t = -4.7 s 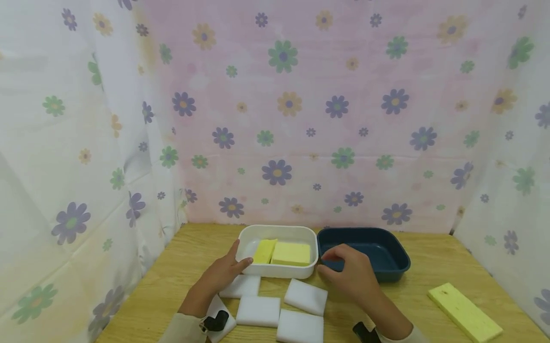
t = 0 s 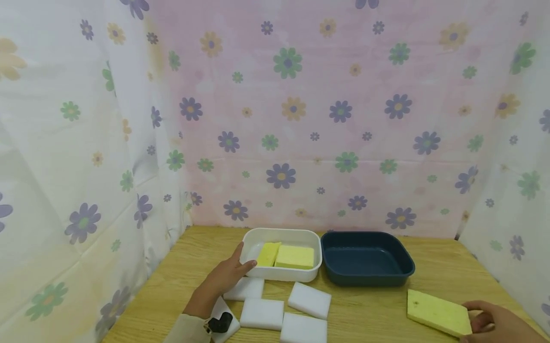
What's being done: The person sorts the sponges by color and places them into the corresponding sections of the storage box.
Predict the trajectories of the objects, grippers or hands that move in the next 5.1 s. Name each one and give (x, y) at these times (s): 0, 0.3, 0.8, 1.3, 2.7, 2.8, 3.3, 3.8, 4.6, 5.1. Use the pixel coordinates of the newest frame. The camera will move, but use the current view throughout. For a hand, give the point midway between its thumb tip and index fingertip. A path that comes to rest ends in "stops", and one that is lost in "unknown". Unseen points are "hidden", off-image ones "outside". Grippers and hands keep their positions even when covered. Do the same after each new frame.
large yellow sponge: (438, 313) (427, 306) (413, 298) (398, 291) (358, 281) (353, 276) (337, 264) (324, 253) (289, 243) (275, 245)
right hand: (457, 320) (443, 310) (428, 296) (413, 286) (370, 272) (367, 270) (349, 260) (334, 251) (295, 243) (273, 249)

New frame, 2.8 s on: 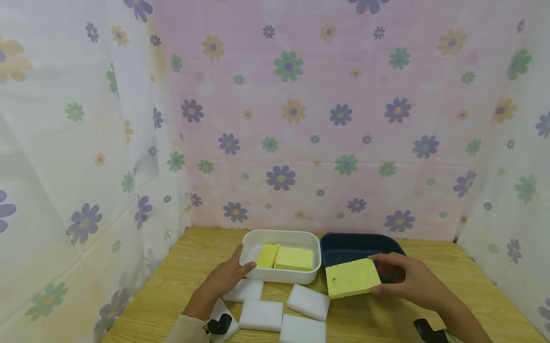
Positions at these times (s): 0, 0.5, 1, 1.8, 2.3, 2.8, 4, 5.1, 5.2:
large yellow sponge: (352, 278) (336, 265) (323, 254) (289, 244) (275, 246) (269, 249) stops
left hand: (242, 252) (243, 252) (243, 252) (243, 252) (244, 252) (243, 253) (238, 246) (196, 258) (196, 258)
right hand: (366, 272) (348, 261) (333, 252) (294, 245) (272, 250) (265, 254) (328, 263) (404, 259) (405, 259)

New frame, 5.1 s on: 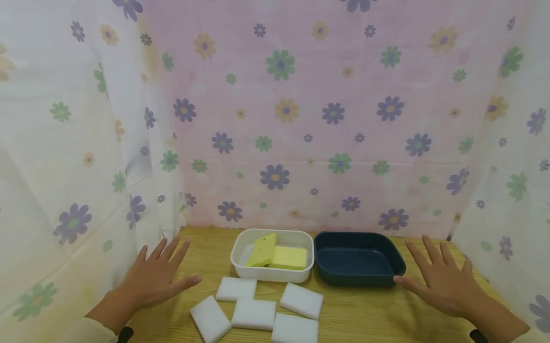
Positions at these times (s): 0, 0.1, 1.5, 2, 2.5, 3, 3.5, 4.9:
white sponge: (211, 319) (211, 319) (211, 319) (210, 320) (212, 313) (224, 296) (239, 286) (302, 255)
white sponge: (253, 313) (253, 313) (253, 313) (253, 313) (253, 313) (265, 303) (277, 298) (298, 285)
left hand: (189, 258) (189, 258) (199, 297) (201, 310) (200, 300) (209, 283) (223, 276) (283, 247)
right hand: (396, 257) (397, 258) (383, 257) stops

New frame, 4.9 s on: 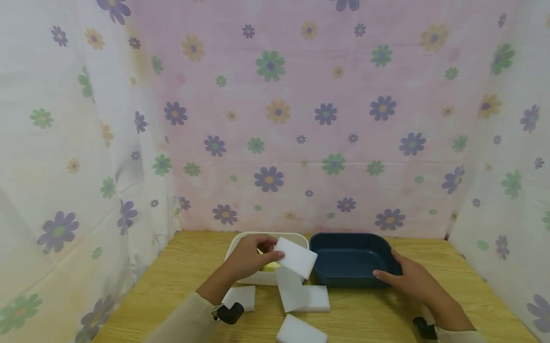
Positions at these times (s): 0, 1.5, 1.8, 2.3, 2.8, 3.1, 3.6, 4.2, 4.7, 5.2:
white sponge: (295, 258) (332, 247) (336, 255) (337, 267) stops
white sponge: (290, 289) (290, 289) (290, 289) (290, 289) (290, 289) (290, 289) (290, 289) (291, 286) (295, 281) (307, 270)
left hand: (276, 251) (312, 250) (312, 249) (315, 249) (296, 254) (286, 256) (281, 265) (279, 263) (282, 258) (289, 254)

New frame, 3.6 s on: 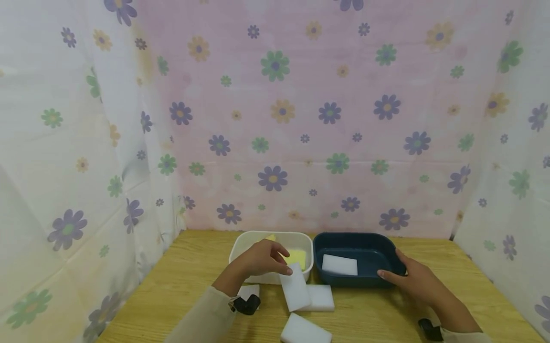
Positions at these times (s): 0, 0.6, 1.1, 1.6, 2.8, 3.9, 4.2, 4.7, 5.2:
white sponge: (295, 288) (295, 285) (299, 280) (311, 269) (331, 247) (354, 258) (366, 260) stops
left hand: (285, 264) (283, 262) (286, 257) (293, 253) (311, 243) (336, 251) (350, 251) (350, 269) (350, 262)

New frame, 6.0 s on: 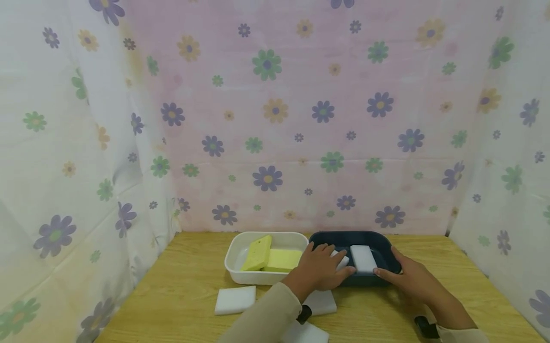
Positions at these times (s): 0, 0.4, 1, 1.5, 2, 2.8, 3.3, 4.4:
white sponge: (307, 333) (307, 333) (307, 333) (307, 333) (303, 335) (302, 335) (304, 329) (302, 300)
left hand: (345, 259) (326, 253) (301, 269) (296, 323) (293, 332) (292, 334) (294, 328) (291, 301)

